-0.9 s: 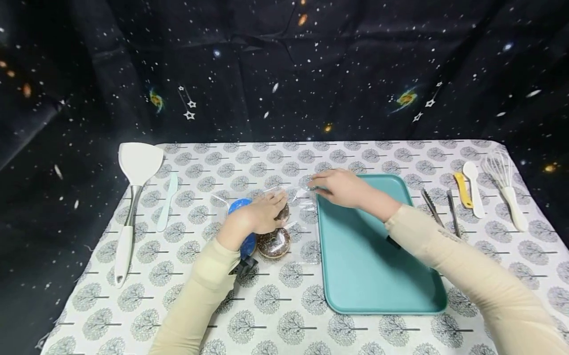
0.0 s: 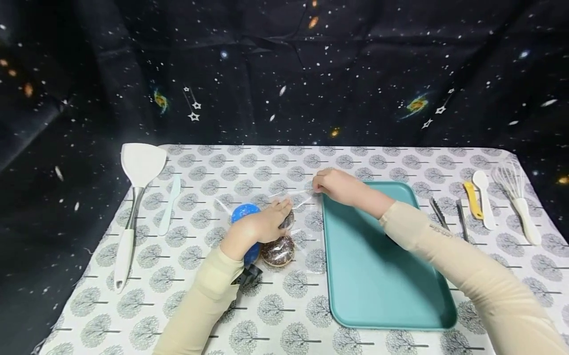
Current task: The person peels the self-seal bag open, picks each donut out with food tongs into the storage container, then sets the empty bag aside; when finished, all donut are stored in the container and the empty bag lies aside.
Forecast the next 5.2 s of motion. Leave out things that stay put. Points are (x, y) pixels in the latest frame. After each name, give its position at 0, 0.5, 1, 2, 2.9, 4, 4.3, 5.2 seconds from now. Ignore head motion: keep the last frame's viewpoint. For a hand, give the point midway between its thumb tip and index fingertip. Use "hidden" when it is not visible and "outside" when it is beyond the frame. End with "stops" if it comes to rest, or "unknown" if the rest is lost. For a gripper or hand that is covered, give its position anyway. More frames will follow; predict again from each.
right hand: (312, 191) (306, 196) (310, 202) (307, 214) (305, 228) (306, 237) (313, 233) (319, 244)

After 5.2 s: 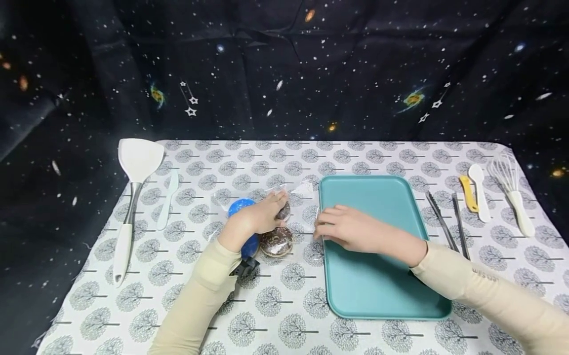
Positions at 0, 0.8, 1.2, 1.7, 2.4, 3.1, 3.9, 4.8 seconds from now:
metal food tongs: (453, 228) (453, 228) (453, 228) (453, 228) (453, 228) (453, 228) (456, 233) (416, 199)
chocolate sprinkled donut with white base: (282, 210) (272, 209) stops
chocolate sprinkled donut with yellow base: (276, 242) (265, 239) stops
blue frosted donut: (249, 246) (236, 243) (237, 248) stops
left hand: (285, 208) (275, 207) (285, 202) (301, 210) (296, 203) (292, 200) stops
right hand: (316, 237) (324, 246) (347, 244) (361, 246) (372, 247) (438, 219) (448, 227) (413, 202)

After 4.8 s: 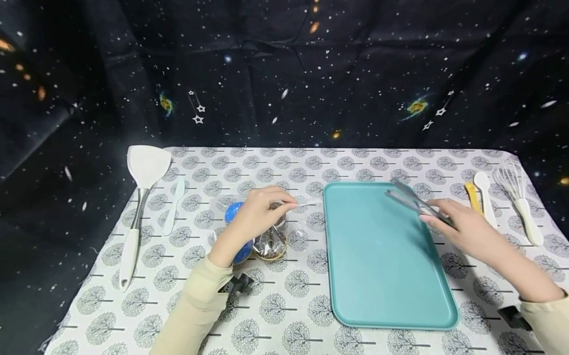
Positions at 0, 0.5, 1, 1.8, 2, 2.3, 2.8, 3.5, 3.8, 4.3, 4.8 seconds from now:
metal food tongs: (420, 204) (356, 215) (324, 215) (304, 213) (305, 215) (304, 216) (303, 215) (324, 217) (350, 220) (383, 212) (384, 210)
chocolate sprinkled donut with white base: (274, 213) (274, 213) (274, 213) (274, 213) (274, 213) (274, 213) (275, 212) (288, 214) (314, 215) (348, 200) (348, 199)
right hand: (418, 209) (361, 220) (331, 218) (312, 214) (313, 217) (313, 217) (312, 221) (334, 222) (360, 224) (391, 220) (389, 217)

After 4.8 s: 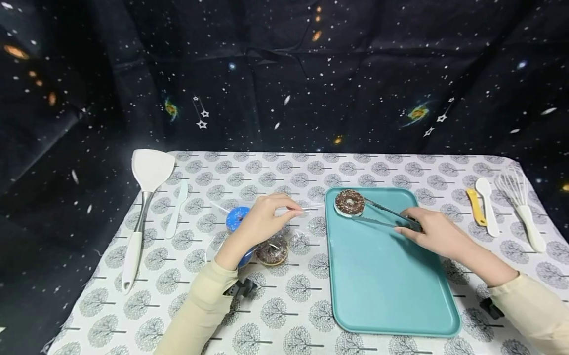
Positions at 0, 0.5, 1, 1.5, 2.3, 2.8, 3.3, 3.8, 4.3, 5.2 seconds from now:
metal food tongs: (385, 215) (393, 217) (362, 228) (316, 237) (303, 243) (304, 244) (337, 232) (394, 219) (432, 213) (433, 210)
chocolate sprinkled donut with yellow base: (272, 249) (272, 249) (272, 249) (272, 249) (272, 249) (270, 249) (300, 231) (353, 208) (391, 200) (391, 203)
right hand: (390, 222) (398, 221) (367, 229) (326, 234) (316, 238) (317, 241) (348, 235) (403, 224) (438, 219) (442, 215)

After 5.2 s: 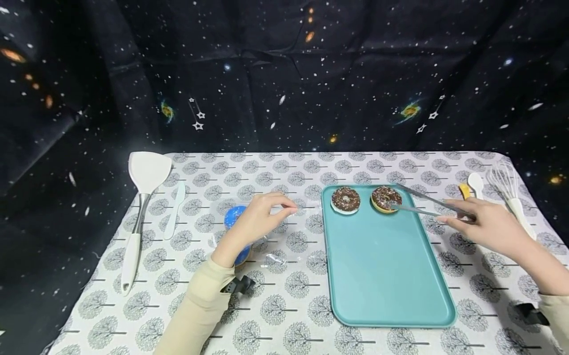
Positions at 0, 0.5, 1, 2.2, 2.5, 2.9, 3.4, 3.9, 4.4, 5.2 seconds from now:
metal food tongs: (427, 205) (371, 222) (322, 226) (278, 218) (276, 219) (276, 218) (297, 218) (344, 223) (394, 242) (411, 278)
blue frosted donut: (237, 218) (237, 218) (237, 218) (237, 218) (237, 218) (229, 214) (263, 215) (308, 219) (350, 239) (362, 285)
left hand: (294, 209) (294, 208) (292, 207) (285, 201) (285, 201) (286, 203) (286, 202) (290, 205) stops
right hand: (435, 210) (375, 220) (329, 224) (282, 217) (280, 220) (280, 220) (304, 219) (355, 223) (404, 242) (418, 274)

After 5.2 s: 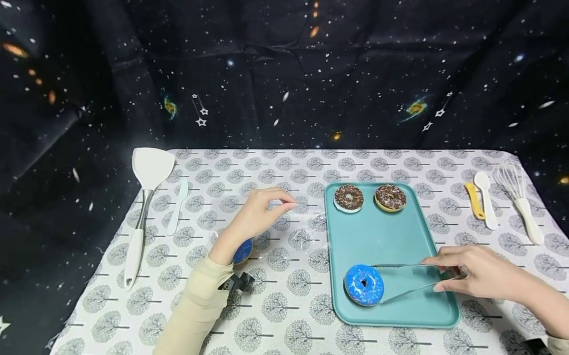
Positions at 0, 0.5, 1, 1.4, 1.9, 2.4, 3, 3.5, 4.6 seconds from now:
metal food tongs: (413, 278) (393, 235) (331, 219) (295, 229) (274, 236) (269, 236) (270, 237) (308, 230) (443, 262)
blue frosted donut: (241, 250) (241, 250) (241, 250) (241, 250) (241, 250) (241, 250) (239, 248) (272, 234) (391, 255)
right hand: (421, 275) (398, 235) (342, 219) (305, 224) (283, 231) (277, 231) (281, 235) (319, 228) (453, 260)

